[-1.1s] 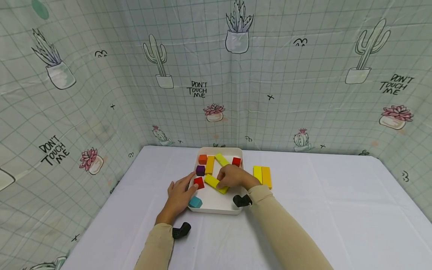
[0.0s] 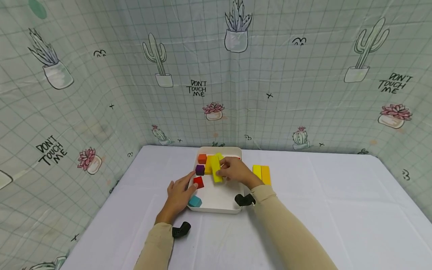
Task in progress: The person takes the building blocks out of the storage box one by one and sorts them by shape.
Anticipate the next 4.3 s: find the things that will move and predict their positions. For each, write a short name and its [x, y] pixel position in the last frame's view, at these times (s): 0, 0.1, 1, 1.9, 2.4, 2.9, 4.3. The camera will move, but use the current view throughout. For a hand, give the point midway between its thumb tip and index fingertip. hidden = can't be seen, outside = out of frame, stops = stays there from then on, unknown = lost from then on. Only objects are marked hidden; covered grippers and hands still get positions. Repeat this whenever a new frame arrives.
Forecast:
bright yellow rectangular block: [217, 170] [217, 168] [227, 161] [244, 157] [254, 158] [262, 161] [279, 165]
right hand: [219, 169] [220, 167] [229, 161] [246, 156] [257, 154] [265, 157] [283, 160]

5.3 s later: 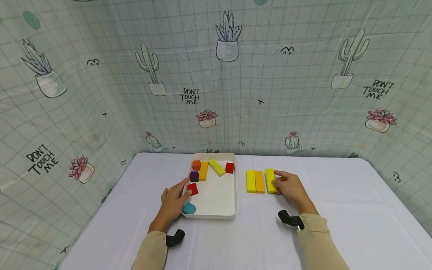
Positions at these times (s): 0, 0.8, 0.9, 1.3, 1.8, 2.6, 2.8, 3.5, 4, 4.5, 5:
right hand: [274, 176] [272, 179] [271, 179] [271, 180] [271, 180] [260, 166] [249, 163] [224, 158] [220, 159] [217, 158] [213, 161]

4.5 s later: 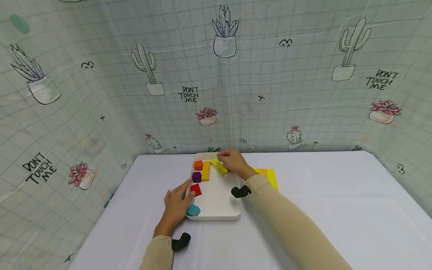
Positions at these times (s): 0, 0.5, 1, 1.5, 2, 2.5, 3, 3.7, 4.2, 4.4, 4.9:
pale yellow rectangular block: [219, 167] [217, 168] [214, 169] [213, 170] [213, 170] [213, 170] [213, 169] [214, 168] [215, 161] [216, 157] [223, 160]
right hand: [219, 157] [214, 160] [215, 162] [213, 166] [213, 168] [214, 169] [213, 168] [215, 165] [217, 157] [218, 153] [227, 155]

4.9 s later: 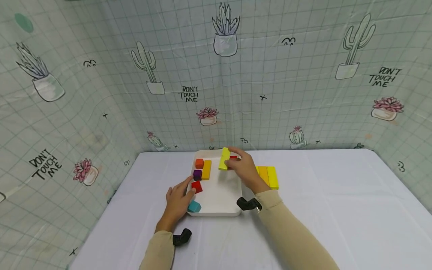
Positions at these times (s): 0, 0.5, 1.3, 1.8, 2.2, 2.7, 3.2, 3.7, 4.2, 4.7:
pale yellow rectangular block: [224, 159] [228, 160] [235, 161] [244, 159] [249, 158] [254, 159] [263, 162] [270, 165] [276, 169] [281, 174]
right hand: [228, 154] [233, 155] [240, 156] [248, 153] [253, 153] [257, 155] [266, 157] [272, 160] [278, 164] [283, 168]

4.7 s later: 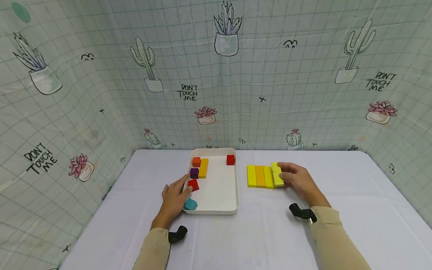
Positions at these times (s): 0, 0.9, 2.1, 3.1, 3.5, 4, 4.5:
right hand: [279, 168] [279, 171] [279, 171] [281, 170] [282, 169] [283, 167] [268, 161]

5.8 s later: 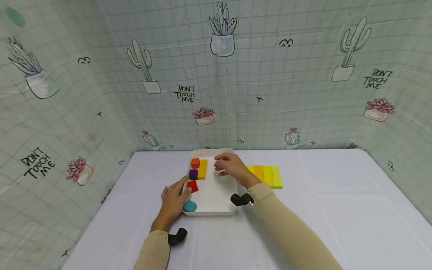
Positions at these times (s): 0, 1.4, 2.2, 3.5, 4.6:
right hand: [217, 160] [207, 165] [206, 165] [204, 167] [206, 160]

